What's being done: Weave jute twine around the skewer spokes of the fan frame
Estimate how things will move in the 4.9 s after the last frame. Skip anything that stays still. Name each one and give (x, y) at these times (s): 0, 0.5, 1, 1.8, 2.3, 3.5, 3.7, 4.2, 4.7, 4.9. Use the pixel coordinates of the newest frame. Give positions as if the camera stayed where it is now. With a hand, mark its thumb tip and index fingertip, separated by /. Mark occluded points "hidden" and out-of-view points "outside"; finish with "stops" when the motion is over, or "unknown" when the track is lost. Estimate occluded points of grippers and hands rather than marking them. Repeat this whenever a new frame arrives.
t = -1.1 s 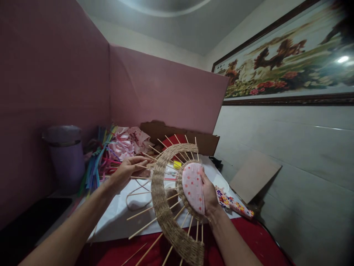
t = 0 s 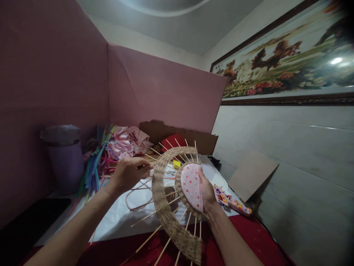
woven fan frame with skewer spokes and pink dotted center: (177, 194) (177, 194) (179, 192) (181, 191) (182, 189) (183, 187) (183, 187) (184, 186) stops
jute twine strand: (132, 191) (132, 191) (132, 191) (132, 191) (132, 191) (132, 192) (132, 192) (131, 193) (128, 198) (127, 199)
left hand: (150, 166)/(150, 168) (150, 169)/(151, 171) (151, 165)/(152, 167) (141, 152)/(154, 172) (149, 157)/(153, 173) (155, 167)/(147, 180) (156, 168)/(147, 182) (156, 168)/(149, 181) (158, 169)/(155, 178) (158, 168)/(157, 176)
right hand: (200, 169)/(187, 169) (200, 169)/(187, 169) (200, 169)/(189, 167) (203, 170)/(190, 167) (207, 169)/(194, 166) (208, 170)/(195, 167) stops

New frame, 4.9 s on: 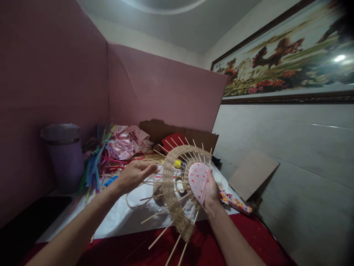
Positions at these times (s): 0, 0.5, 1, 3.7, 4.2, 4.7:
woven fan frame with skewer spokes and pink dotted center: (186, 184) (187, 183) (188, 182) (192, 176) stops
jute twine strand: (127, 197) (131, 191) (131, 191) (130, 205) stops
left hand: (157, 167)/(157, 175) (149, 156)/(159, 175) (153, 158)/(159, 175) (162, 173)/(154, 189) (164, 176)/(148, 187) (164, 175)/(162, 181)
right hand: (209, 170)/(197, 166) (208, 171)/(197, 167) (211, 171)/(199, 167) (219, 171)/(207, 169) stops

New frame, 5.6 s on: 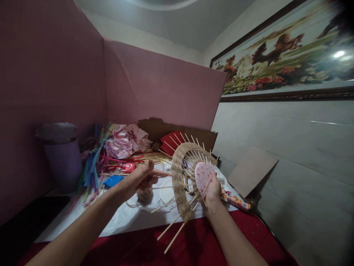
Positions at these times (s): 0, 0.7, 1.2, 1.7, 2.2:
left hand: (153, 160)/(168, 176) (165, 176)/(163, 185) (171, 186)/(164, 183) (161, 178)/(161, 182) (166, 182)/(167, 189)
right hand: (214, 172)/(203, 167) (221, 172)/(210, 168) stops

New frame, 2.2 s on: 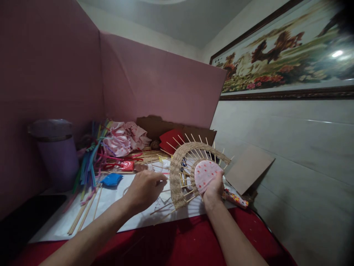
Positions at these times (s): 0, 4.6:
left hand: (165, 181)/(166, 187) (177, 191)/(176, 187)

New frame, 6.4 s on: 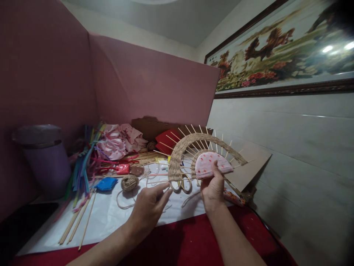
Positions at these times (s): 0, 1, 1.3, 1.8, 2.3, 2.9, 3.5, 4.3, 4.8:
woven fan frame with skewer spokes and pink dotted center: (204, 155) (199, 151) (201, 152) (202, 152) (199, 152) (198, 156) (196, 156) (190, 157) (190, 156)
jute twine strand: (119, 203) (118, 201) (119, 201) (119, 202) (118, 198) (158, 179) (145, 191) (154, 180) (155, 181)
left hand: (170, 191)/(171, 194) (162, 184)/(164, 187) (162, 184)/(164, 185) (162, 186)/(164, 186) (159, 181)/(158, 182) (150, 174)/(152, 177) (156, 175)/(153, 172) (164, 181)/(164, 180) (160, 179)/(161, 179)
right hand: (215, 162)/(217, 158) (203, 162)/(206, 158) (203, 162)/(207, 158) (203, 161)/(207, 156) (200, 163)/(206, 157) (202, 164)/(205, 160) (203, 165)/(204, 161) (198, 164)/(199, 160) (198, 165)/(199, 159)

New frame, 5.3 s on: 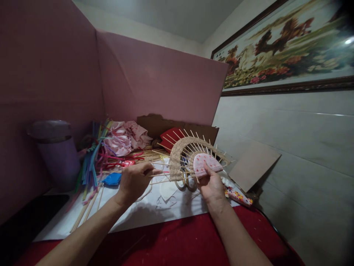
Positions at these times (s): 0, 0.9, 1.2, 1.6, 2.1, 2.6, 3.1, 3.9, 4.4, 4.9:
woven fan frame with skewer spokes and pink dotted center: (196, 157) (191, 158) (188, 159) (186, 161) (184, 162) (185, 165) (182, 168) (179, 170) (179, 172) (175, 177)
jute twine strand: (150, 188) (151, 185) (150, 187) (150, 187) (150, 188) (151, 187) (150, 185) (150, 185) (150, 186) (145, 194)
left hand: (159, 170)/(153, 171) (156, 167)/(153, 169) (157, 168)/(155, 169) (159, 169)/(155, 172) (152, 165)/(151, 166) (148, 162)/(146, 163) (145, 162)/(145, 163) (148, 163)/(148, 163) (141, 158)/(138, 160) (142, 160)/(139, 162)
right hand: (203, 164)/(203, 160) (200, 165)/(201, 160) (198, 166)/(197, 160) (196, 166)/(195, 160) (195, 167)/(194, 161) (195, 168)/(194, 163) (193, 169)/(192, 163) (191, 169)/(190, 163) (191, 169)/(190, 163) (188, 173)/(186, 168)

